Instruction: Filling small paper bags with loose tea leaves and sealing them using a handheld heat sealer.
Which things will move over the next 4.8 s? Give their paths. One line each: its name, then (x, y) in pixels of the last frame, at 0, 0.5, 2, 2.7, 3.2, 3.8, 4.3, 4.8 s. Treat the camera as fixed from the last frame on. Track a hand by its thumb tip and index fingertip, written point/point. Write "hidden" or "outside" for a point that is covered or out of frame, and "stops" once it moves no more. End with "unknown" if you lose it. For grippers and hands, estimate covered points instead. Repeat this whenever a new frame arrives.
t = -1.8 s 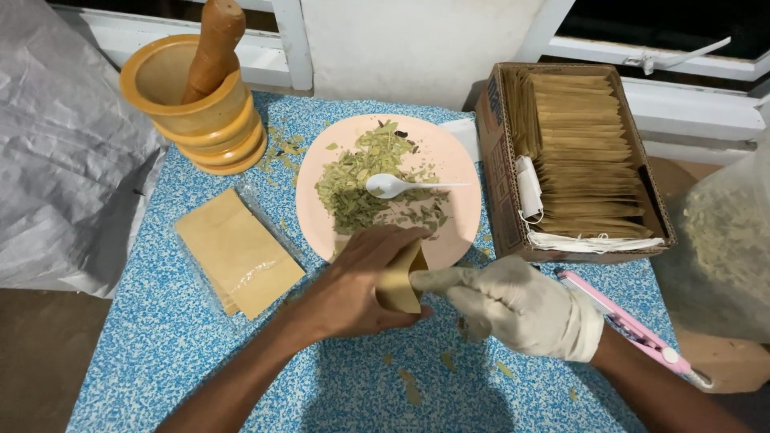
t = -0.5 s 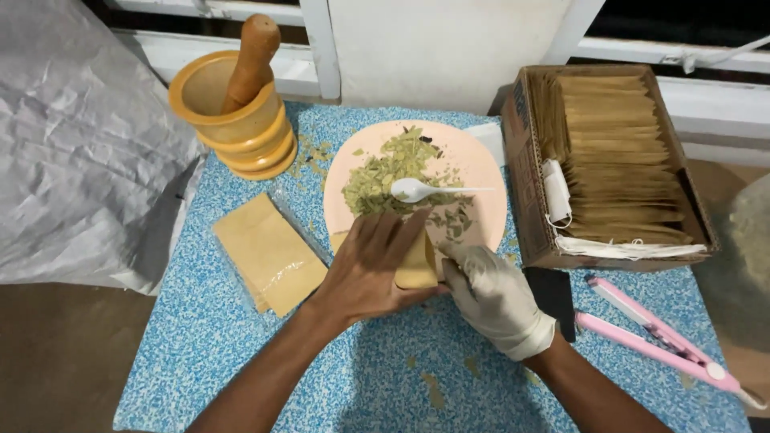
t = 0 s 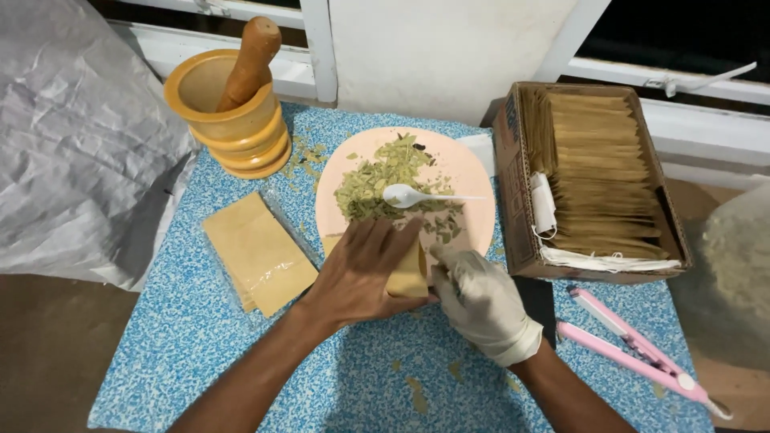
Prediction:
small brown paper bag: (401, 271) (404, 278) (402, 280) (405, 282) (414, 273) (427, 270) stops
left hand: (437, 297)/(422, 223) (437, 299)/(423, 224) (430, 313)/(420, 241) (423, 316)/(419, 239) (437, 318)/(426, 231) (412, 254)/(404, 247) (417, 254)/(417, 258) (416, 254)/(417, 256)
right hand: (432, 266)/(441, 271) (434, 268)/(458, 291) (438, 278)/(435, 258) (427, 292)/(430, 256) (427, 284)/(426, 270) (432, 280)/(427, 257) (436, 274)/(427, 255) (435, 275)/(424, 251)

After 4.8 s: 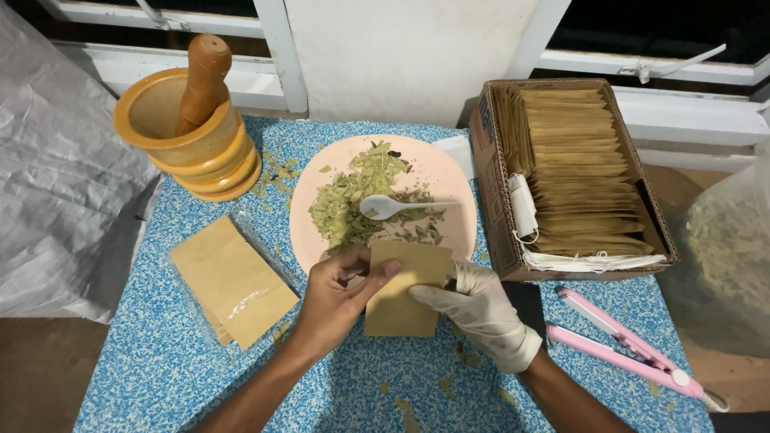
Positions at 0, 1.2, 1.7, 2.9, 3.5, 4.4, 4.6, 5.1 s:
small brown paper bag: (405, 289) (412, 307) (408, 303) (411, 306) (417, 294) (425, 308) (422, 303) (421, 301)
left hand: (393, 270)/(394, 271) (399, 274)/(389, 292) (389, 260)/(387, 282) (397, 276)/(385, 286) (397, 268)/(394, 274) (404, 289)/(404, 284) stops
right hand: (414, 290)/(403, 265) (416, 278)/(411, 258) (423, 262)/(432, 284) (421, 279)/(411, 257) (435, 275)/(432, 275) (566, 346)/(558, 325) (583, 361)/(632, 294) (595, 369)/(617, 316)

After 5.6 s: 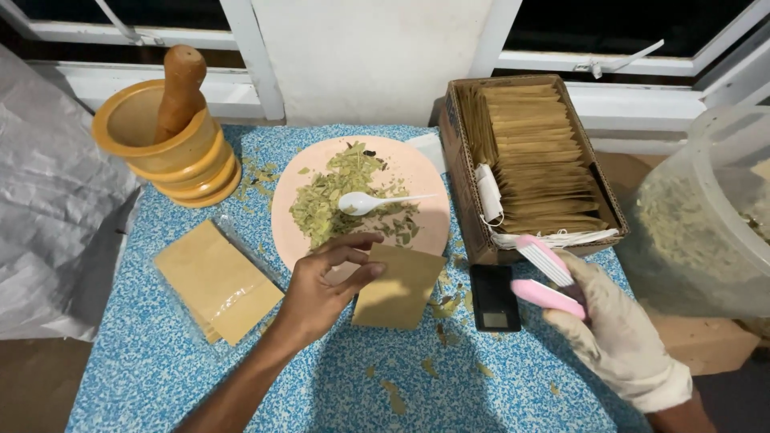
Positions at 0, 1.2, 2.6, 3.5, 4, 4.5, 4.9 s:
pink handheld heat sealer: (563, 289) (435, 261) (435, 267) (435, 269) (438, 268) stops
left hand: (379, 271)/(380, 267) (382, 279)/(383, 269) (388, 287)/(390, 271) (389, 288)/(390, 273) (390, 286)/(391, 274) (390, 291)/(391, 278) (392, 290)/(398, 283)
right hand: (549, 320)/(539, 249) (417, 286)/(414, 254) (417, 279)/(396, 260) (421, 286)/(412, 267) (421, 291)/(422, 261) (423, 291)/(448, 270) (423, 282)/(451, 269)

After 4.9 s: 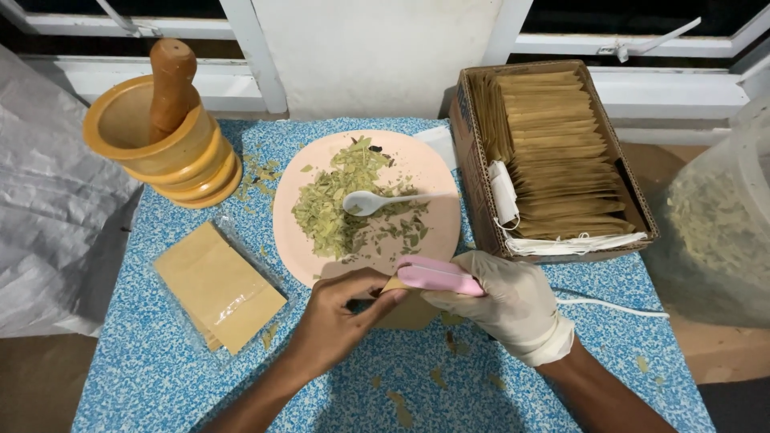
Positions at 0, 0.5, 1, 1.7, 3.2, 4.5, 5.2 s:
left hand: (398, 298)/(404, 289) (408, 312)/(409, 295) (409, 316)/(409, 304) (412, 319)/(409, 309) (412, 316)/(405, 310) (412, 315)/(411, 302) (413, 315)/(411, 304)
right hand: (431, 289)/(462, 275) (432, 296)/(461, 272) (429, 298)/(464, 274) (427, 285)/(422, 270) (431, 287)/(422, 271) (424, 291)/(449, 283) (436, 285)/(420, 254)

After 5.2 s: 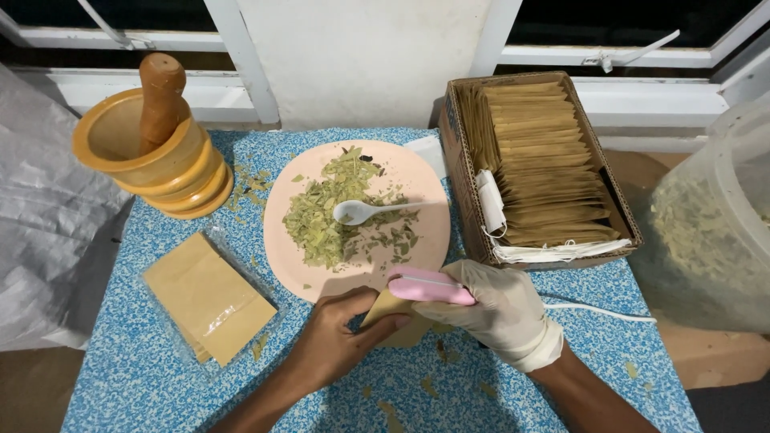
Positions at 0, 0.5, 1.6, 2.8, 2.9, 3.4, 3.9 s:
left hand: (402, 324)/(400, 313) (401, 323)/(402, 309) (402, 321)/(400, 312) (390, 309)/(392, 310) (394, 314)/(394, 310) (400, 322)/(403, 305) (399, 326)/(400, 303)
right hand: (425, 293)/(409, 263) (418, 294)/(412, 275) (421, 296)/(414, 276) (423, 300)/(441, 282) (421, 296)/(424, 277) (420, 291)/(415, 270) (423, 301)/(448, 282)

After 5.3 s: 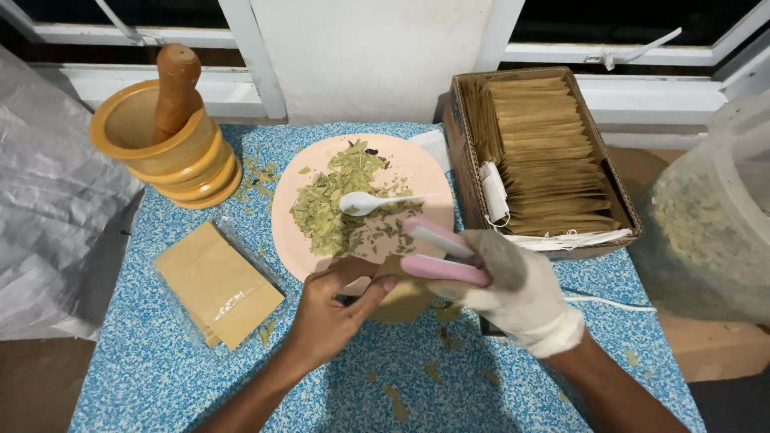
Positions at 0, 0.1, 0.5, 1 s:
pink handheld heat sealer: (457, 257) (483, 267) (573, 304) (585, 304)
right hand: (461, 257)/(438, 248) (456, 297)/(467, 258) (571, 320)/(552, 290) (558, 325)/(574, 272)

